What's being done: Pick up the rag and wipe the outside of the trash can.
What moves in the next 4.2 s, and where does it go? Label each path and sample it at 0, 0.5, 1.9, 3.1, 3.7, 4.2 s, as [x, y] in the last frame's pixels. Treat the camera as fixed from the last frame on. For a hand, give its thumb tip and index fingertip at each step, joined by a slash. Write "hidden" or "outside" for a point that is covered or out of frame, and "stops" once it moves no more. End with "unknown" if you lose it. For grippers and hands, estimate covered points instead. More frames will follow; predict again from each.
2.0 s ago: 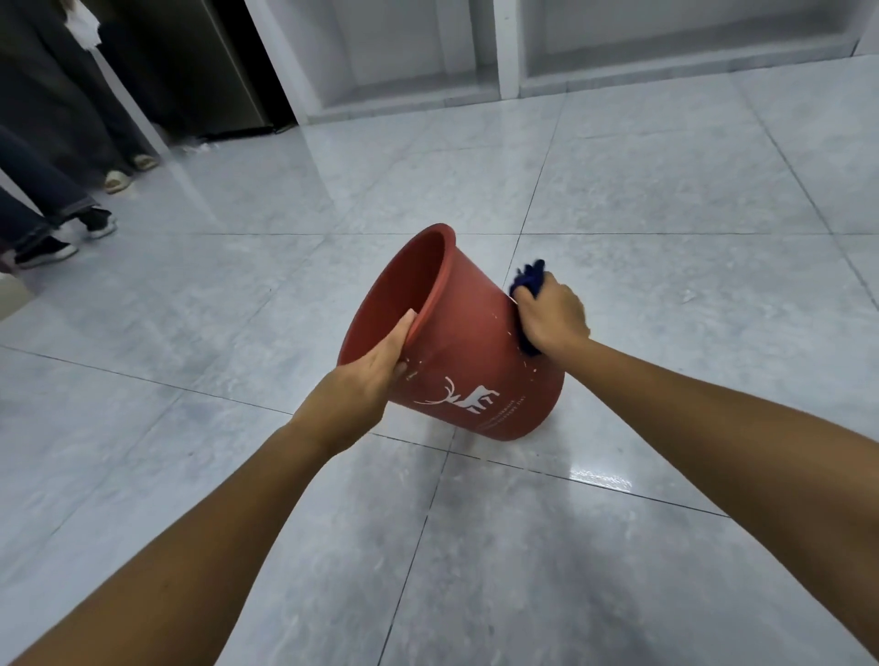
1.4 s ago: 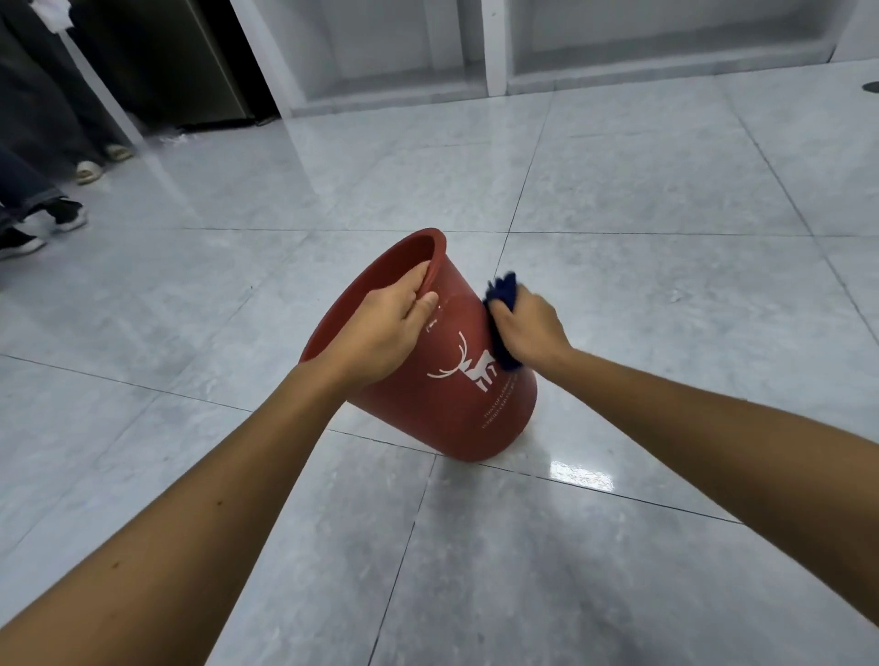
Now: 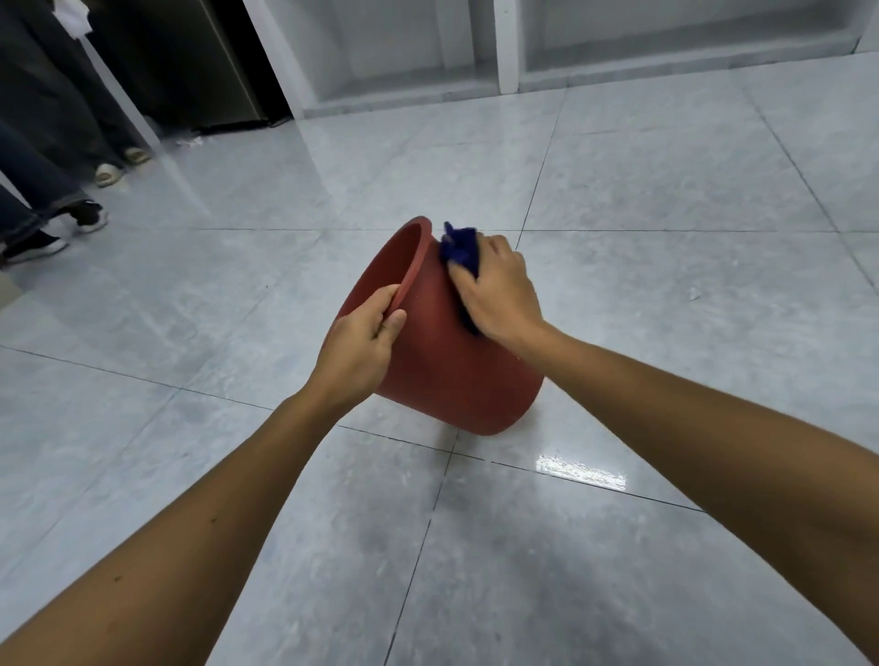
red plastic trash can: [434, 332] [458, 338] [427, 391] [434, 341] [445, 375] [453, 361]
dark blue rag: [461, 268] [494, 275] [409, 320] [501, 316] [502, 307] [467, 299]
left hand: [399, 309]/[416, 290] [409, 279]/[424, 269] [345, 321]/[338, 289] [364, 322]/[360, 287] [403, 369]/[344, 300] [359, 338]/[376, 292]
right hand: [453, 261]/[459, 240] [484, 259]/[489, 265] [407, 341]/[408, 296] [496, 306]/[509, 290] [492, 304]/[507, 286] [453, 289]/[450, 274]

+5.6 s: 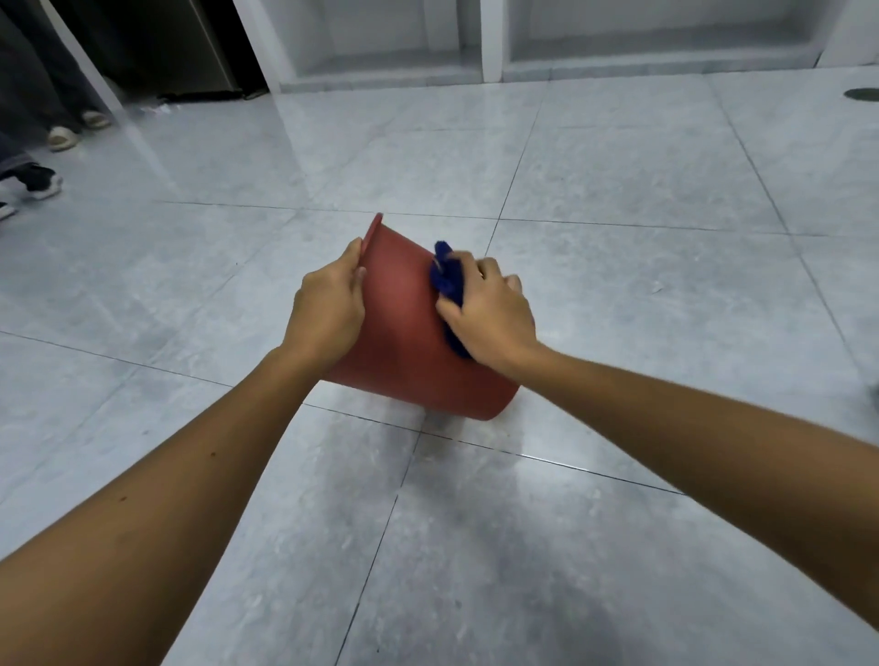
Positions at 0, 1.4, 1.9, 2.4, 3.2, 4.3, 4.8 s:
red plastic trash can: [415, 325] [417, 314] [427, 339] [425, 347] [445, 315] [428, 322] [423, 343]
dark blue rag: [449, 291] [403, 272] [466, 273] [513, 287] [455, 282] [568, 257] [528, 267]
left hand: [360, 263]/[366, 230] [366, 276]/[366, 258] [387, 244]/[385, 233] [351, 408]/[356, 332] [364, 297]/[389, 258] [329, 315]/[350, 308] [339, 307]/[337, 303]
right hand: [440, 296]/[450, 258] [396, 277]/[394, 236] [454, 253]/[458, 251] [509, 295]/[520, 288] [449, 313]/[453, 264] [574, 216]/[564, 240] [496, 249]/[513, 251]

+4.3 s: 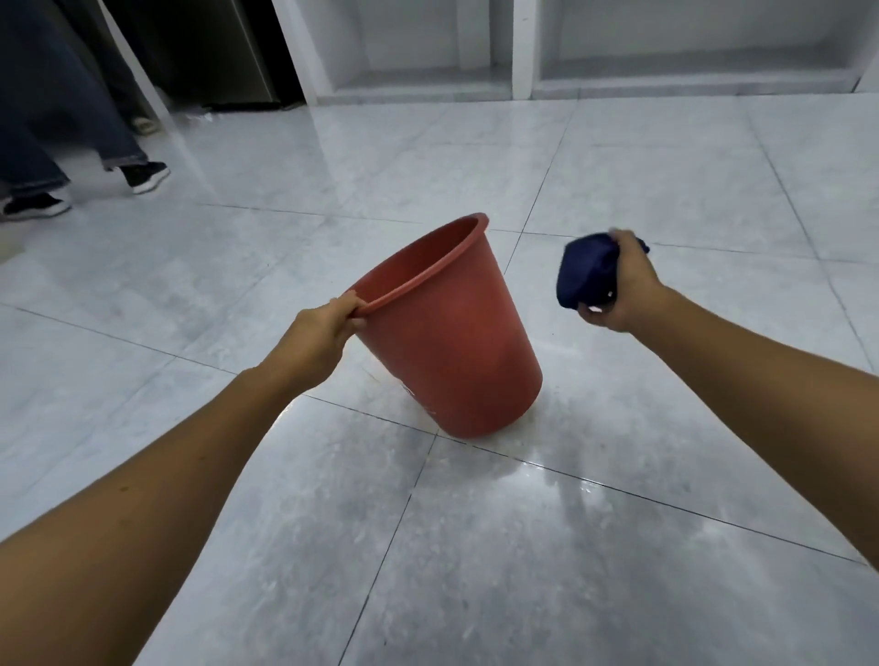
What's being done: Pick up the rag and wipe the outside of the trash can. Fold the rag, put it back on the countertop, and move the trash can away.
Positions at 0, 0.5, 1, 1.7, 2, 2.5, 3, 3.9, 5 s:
red plastic trash can: [450, 327] [445, 346] [430, 375] [414, 324] [414, 324] [414, 324] [414, 324] [414, 324] [421, 327]
dark blue rag: [589, 271] [550, 279] [551, 326] [562, 140] outside hidden hidden hidden hidden
left hand: [357, 315]/[377, 309] [368, 308]/[366, 304] [347, 368]/[343, 392] [553, 106]/[547, 107] outside unknown
right hand: [598, 231]/[587, 254] [520, 260]/[536, 263] [515, 313]/[525, 305] [576, 70]/[557, 136] outside unknown

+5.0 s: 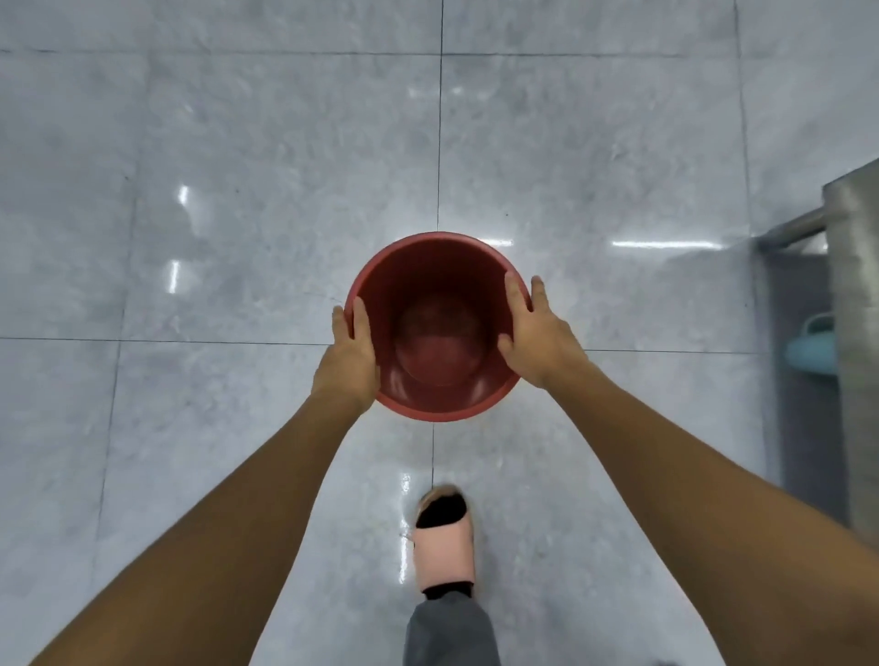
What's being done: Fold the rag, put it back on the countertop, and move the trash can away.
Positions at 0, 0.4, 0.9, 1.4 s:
red plastic trash can: [438, 327] [456, 350] outside outside
left hand: [369, 361]/[354, 292] [375, 370]/[374, 292] [563, 636]/[607, 552] outside
right hand: [505, 333]/[512, 269] [532, 361]/[547, 294] outside/[841, 656] outside

